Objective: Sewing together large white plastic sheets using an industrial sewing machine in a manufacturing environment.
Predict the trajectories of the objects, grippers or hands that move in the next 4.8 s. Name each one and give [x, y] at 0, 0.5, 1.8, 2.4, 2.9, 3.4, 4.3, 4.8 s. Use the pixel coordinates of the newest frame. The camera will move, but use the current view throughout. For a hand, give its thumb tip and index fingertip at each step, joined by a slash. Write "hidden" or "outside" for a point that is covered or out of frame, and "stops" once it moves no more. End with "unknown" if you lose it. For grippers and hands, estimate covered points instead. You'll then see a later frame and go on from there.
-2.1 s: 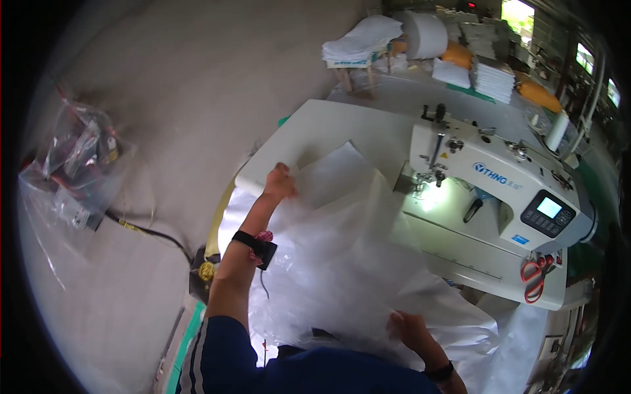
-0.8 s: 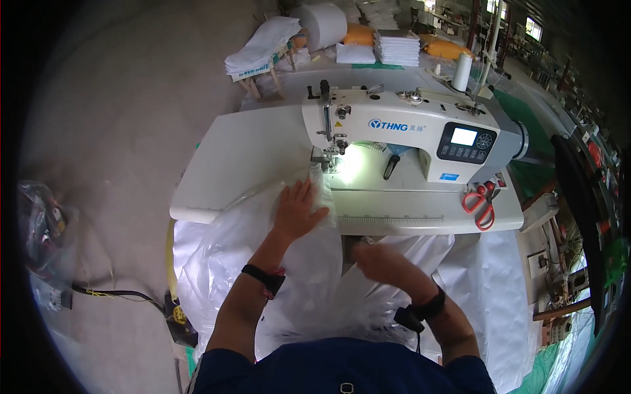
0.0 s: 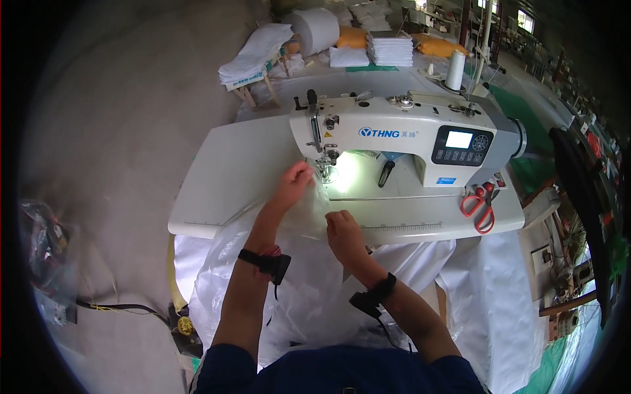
large translucent white plastic sheet: [291, 271] [293, 273] [304, 275] [305, 275] [295, 268] [293, 267] [289, 269] [286, 264]
left hand: [314, 174]/[310, 175] [311, 188]/[305, 187] [329, 191]/[326, 193] [326, 197]/[329, 186] [317, 188]/[324, 181] [317, 188]/[321, 185] [297, 240]/[295, 230] [281, 224]/[275, 208]
right hand: [330, 224]/[331, 215] [336, 239]/[342, 231] [334, 216]/[335, 199] [333, 209]/[334, 201] [324, 208]/[325, 204] [323, 204]/[325, 197] [338, 230]/[339, 230] [325, 234]/[328, 217]

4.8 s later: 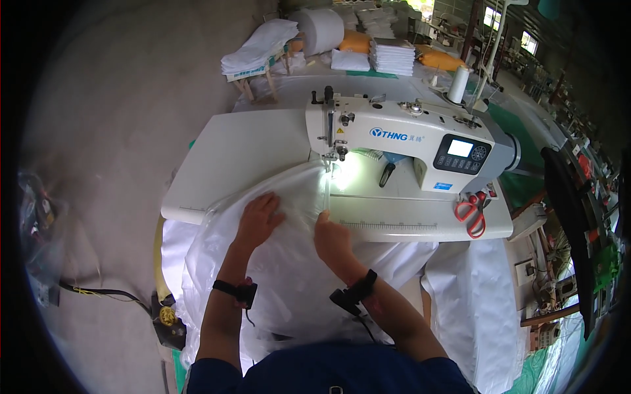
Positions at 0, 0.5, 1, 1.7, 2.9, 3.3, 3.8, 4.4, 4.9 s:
large translucent white plastic sheet: [281, 256] [281, 243] [280, 244] [281, 239] [227, 216] [218, 203] stops
left hand: [281, 216]/[276, 199] [287, 184]/[283, 169] [251, 252]/[247, 241] [215, 273]/[216, 267] [248, 216]/[243, 206] [321, 175]/[318, 167] [319, 175]/[316, 170] [323, 172]/[317, 169] [322, 175]/[320, 174]
right hand: [324, 228]/[328, 211] [327, 194]/[333, 183] [350, 294]/[354, 294] [366, 317]/[360, 311] [345, 272]/[343, 269] [473, 192]/[474, 180] [519, 138]/[522, 138] [501, 187]/[502, 178] [460, 220]/[460, 211]

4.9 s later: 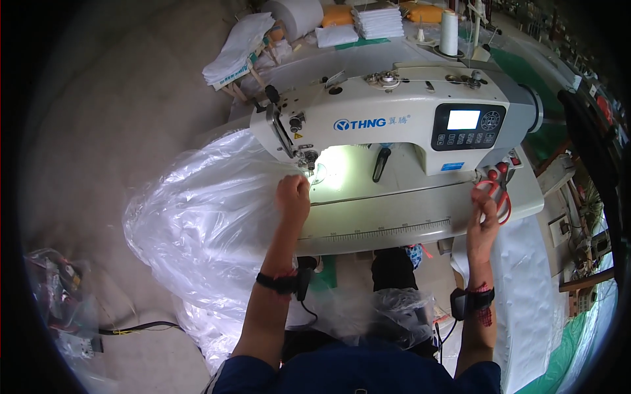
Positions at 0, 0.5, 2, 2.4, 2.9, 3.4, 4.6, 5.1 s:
large translucent white plastic sheet: [212, 227] [212, 227] [212, 227] [215, 234] [216, 241] [213, 257] [210, 269] [210, 269]
left hand: [306, 182]/[304, 181] [313, 237]/[314, 233] [272, 212]/[272, 208] [292, 201]/[291, 198] [282, 217]/[282, 214] [265, 229]/[266, 229] [300, 186]/[300, 186] [302, 184]/[302, 182]
right hand: [479, 207]/[477, 196] [325, 205]/[320, 204] [349, 279]/[351, 280] [413, 210]/[403, 207] [530, 100]/[531, 97] [390, 246]/[386, 238] [336, 286]/[331, 279] [354, 228]/[351, 223]

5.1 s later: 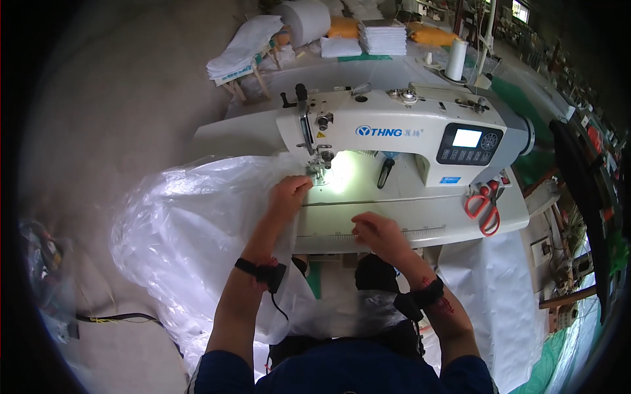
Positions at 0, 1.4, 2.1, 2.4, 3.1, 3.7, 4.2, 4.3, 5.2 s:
black thread snips: [385, 173] [388, 245] [364, 305] [361, 285] [377, 296] [397, 298] [400, 300] [400, 298] [384, 294]
white sewing thread: hidden [368, 239] hidden hidden hidden [350, 286] [369, 291] stops
left hand: [309, 184]/[309, 182] [357, 247]/[357, 244] [339, 335]/[338, 331] [350, 334]/[350, 332] [361, 296]/[362, 291] [330, 290]/[330, 287] [354, 295]/[356, 291] [358, 298]/[362, 294] [358, 296]/[362, 292]
right hand: [358, 228]/[355, 224] [371, 253]/[370, 241] [346, 315]/[351, 303] [347, 283]/[336, 281] [370, 295]/[370, 292] [373, 301]/[381, 295] [390, 311]/[396, 289] [390, 313]/[395, 289] [381, 310]/[385, 293]

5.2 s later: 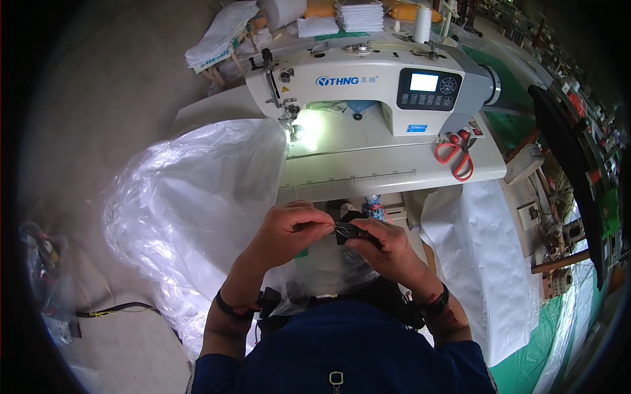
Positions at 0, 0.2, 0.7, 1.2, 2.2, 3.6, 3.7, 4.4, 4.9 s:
black thread snips: [355, 232] [355, 232] [364, 149] [371, 151] stops
white sewing thread: [337, 226] [336, 225] [314, 195] [316, 197] [288, 135] [295, 138] [293, 136] stops
left hand: [326, 230]/[329, 225] [325, 227]/[328, 223] [307, 202]/[309, 199] [309, 202]/[312, 202] [284, 136]/[282, 134] [293, 138]/[293, 136] [292, 137]/[291, 135] [287, 133]/[286, 132] [287, 134]/[286, 133]
right hand: [352, 245]/[354, 227] [350, 242]/[353, 226] [362, 149]/[364, 137] [326, 201]/[320, 192] [335, 142]/[332, 141] [312, 129]/[312, 128] [312, 128]/[312, 127] [303, 127]/[306, 126] [303, 125]/[305, 125]

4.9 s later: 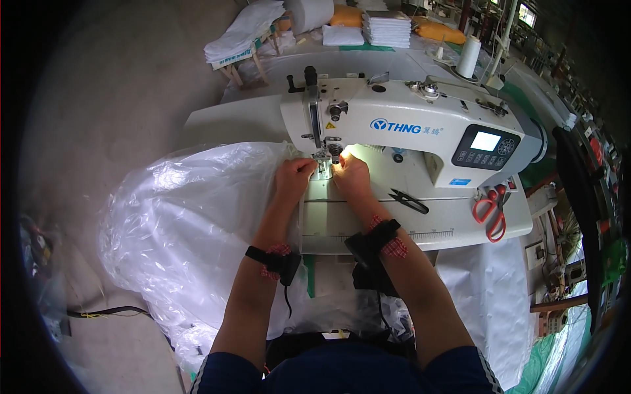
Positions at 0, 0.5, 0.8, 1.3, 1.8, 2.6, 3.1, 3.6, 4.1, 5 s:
large translucent white plastic sheet: [197, 236] [197, 236] [197, 236] [197, 236] [197, 236] [197, 236] [197, 236] [197, 236] [201, 244] [213, 260]
left hand: [316, 166]/[314, 164] [316, 166]/[315, 163] [315, 165]/[313, 163] [314, 165]/[313, 163] [315, 165]/[313, 163] [318, 165]/[315, 162] [318, 165]/[315, 162] [307, 163]/[308, 159] [294, 185]/[297, 172] [325, 198]/[319, 182]

